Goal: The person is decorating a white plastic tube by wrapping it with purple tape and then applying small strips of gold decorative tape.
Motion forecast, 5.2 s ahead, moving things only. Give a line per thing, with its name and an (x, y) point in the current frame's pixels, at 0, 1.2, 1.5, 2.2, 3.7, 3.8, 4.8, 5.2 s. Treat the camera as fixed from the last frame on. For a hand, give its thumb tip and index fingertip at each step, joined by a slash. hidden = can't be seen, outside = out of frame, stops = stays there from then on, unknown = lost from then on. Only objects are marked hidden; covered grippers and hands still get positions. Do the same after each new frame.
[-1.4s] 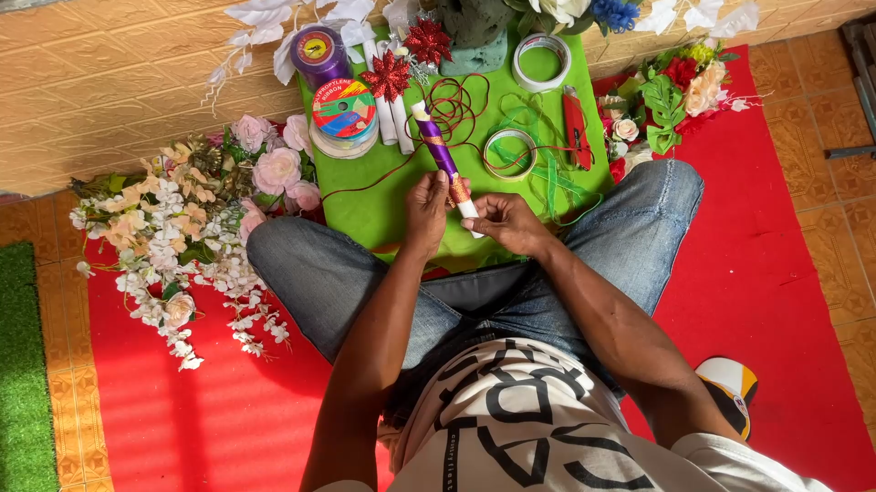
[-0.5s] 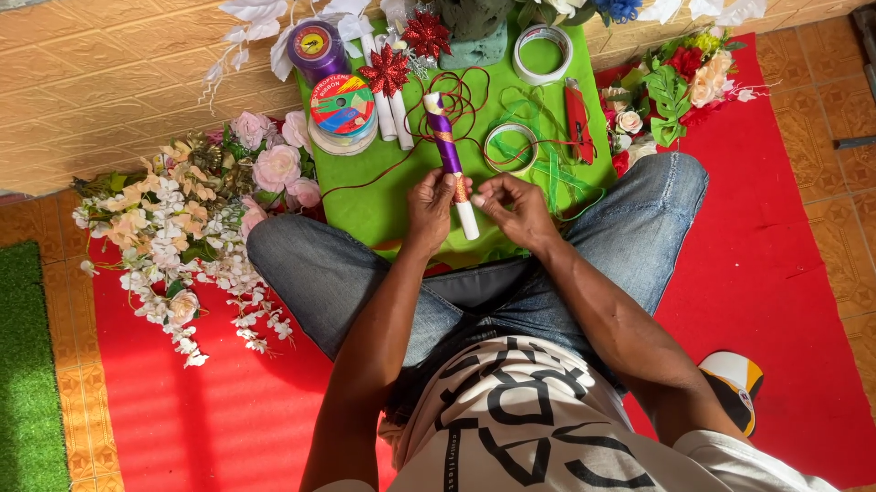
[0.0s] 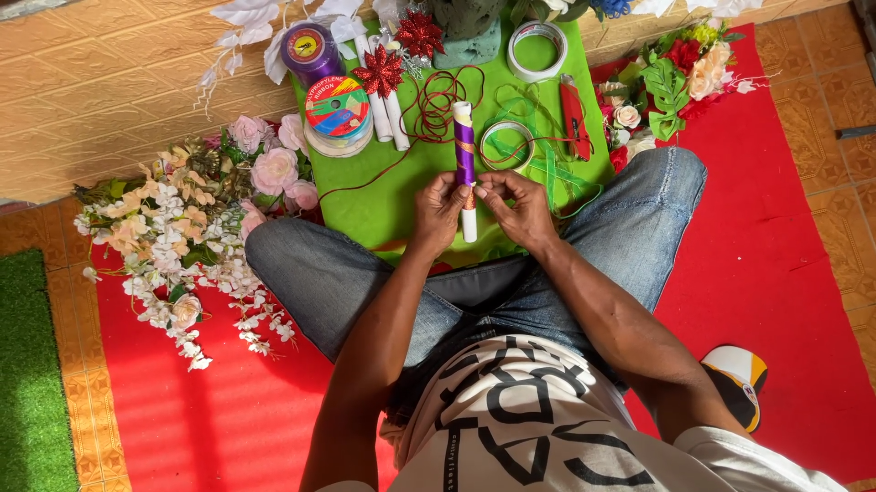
left hand: (470, 186)/(470, 179) (472, 187)/(469, 182) (473, 188)/(468, 180) (475, 190)/(471, 182) (472, 187)/(472, 182) (473, 188)/(472, 182) (470, 187)/(471, 183) (452, 176)/(459, 172)
right hand: (477, 189)/(478, 179) (483, 190)/(481, 191) (480, 191)/(479, 194) (482, 190)/(480, 193) (483, 189)/(482, 192) (483, 189)/(482, 192) (484, 188)/(478, 192) (472, 201)/(469, 208)

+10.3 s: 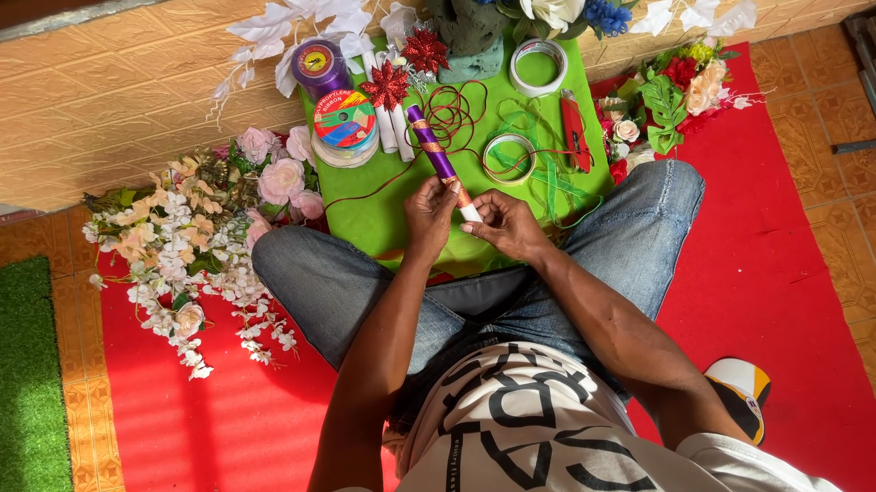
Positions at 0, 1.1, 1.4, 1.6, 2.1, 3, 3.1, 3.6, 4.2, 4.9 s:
right hand: (461, 228)/(468, 211) (464, 217)/(467, 201) (473, 215)/(472, 197) (473, 216)/(475, 194) (474, 212)/(476, 193) (476, 208)/(480, 189) (476, 209)/(480, 189) (477, 210)/(484, 192) stops

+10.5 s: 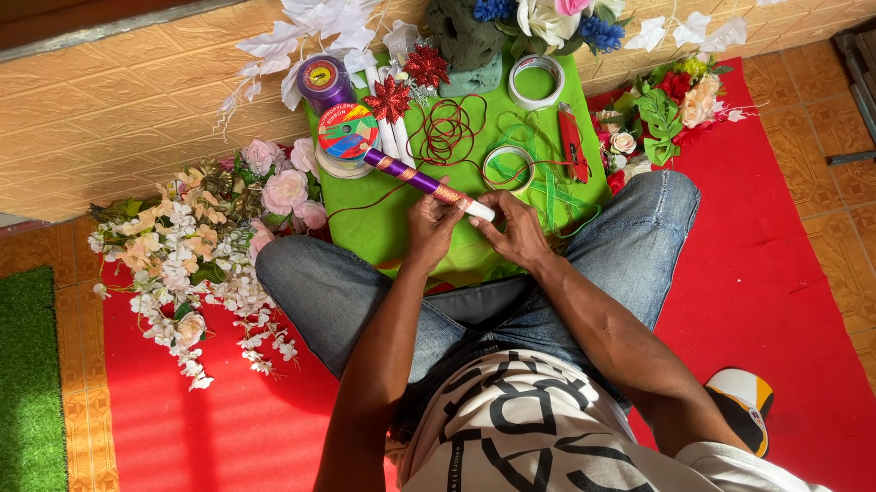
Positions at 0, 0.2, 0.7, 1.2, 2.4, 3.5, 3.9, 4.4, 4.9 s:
left hand: (467, 203)/(451, 179) (467, 204)/(450, 178) (470, 205)/(451, 179) (464, 201)/(449, 175) (462, 202)/(447, 177) (460, 200)/(446, 179) (461, 198)/(447, 177) (449, 193)/(445, 180) (450, 191)/(439, 176)

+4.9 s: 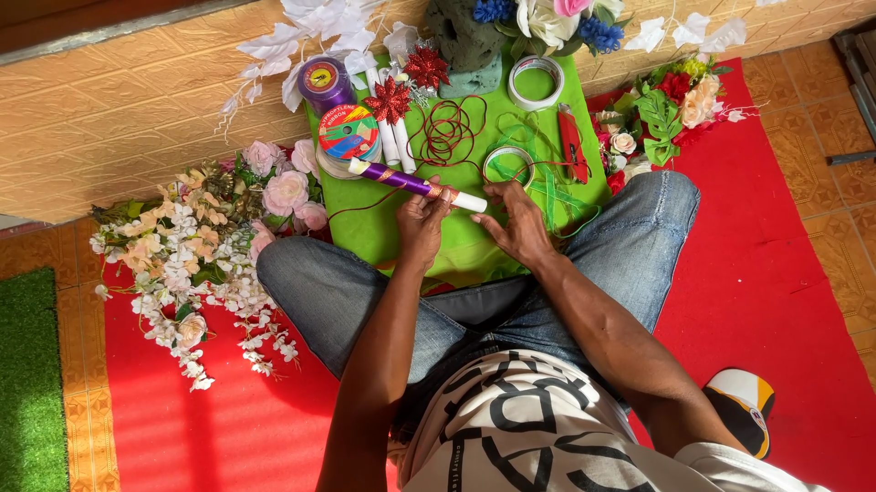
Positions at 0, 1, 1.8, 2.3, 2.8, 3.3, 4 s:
white tube wrapped in purple and gold tape: (418, 186) (430, 189) (449, 170) (440, 170) stops
left hand: (451, 192)/(440, 178) (462, 198)/(456, 190) (470, 203)/(469, 193) (466, 199)/(464, 200) (459, 197)/(457, 195) stops
right hand: (478, 215)/(487, 190) (464, 226)/(469, 204) (475, 209)/(477, 198) (466, 220)/(469, 197) (468, 224)/(473, 196) (464, 227)/(470, 200) (462, 231)/(471, 205)

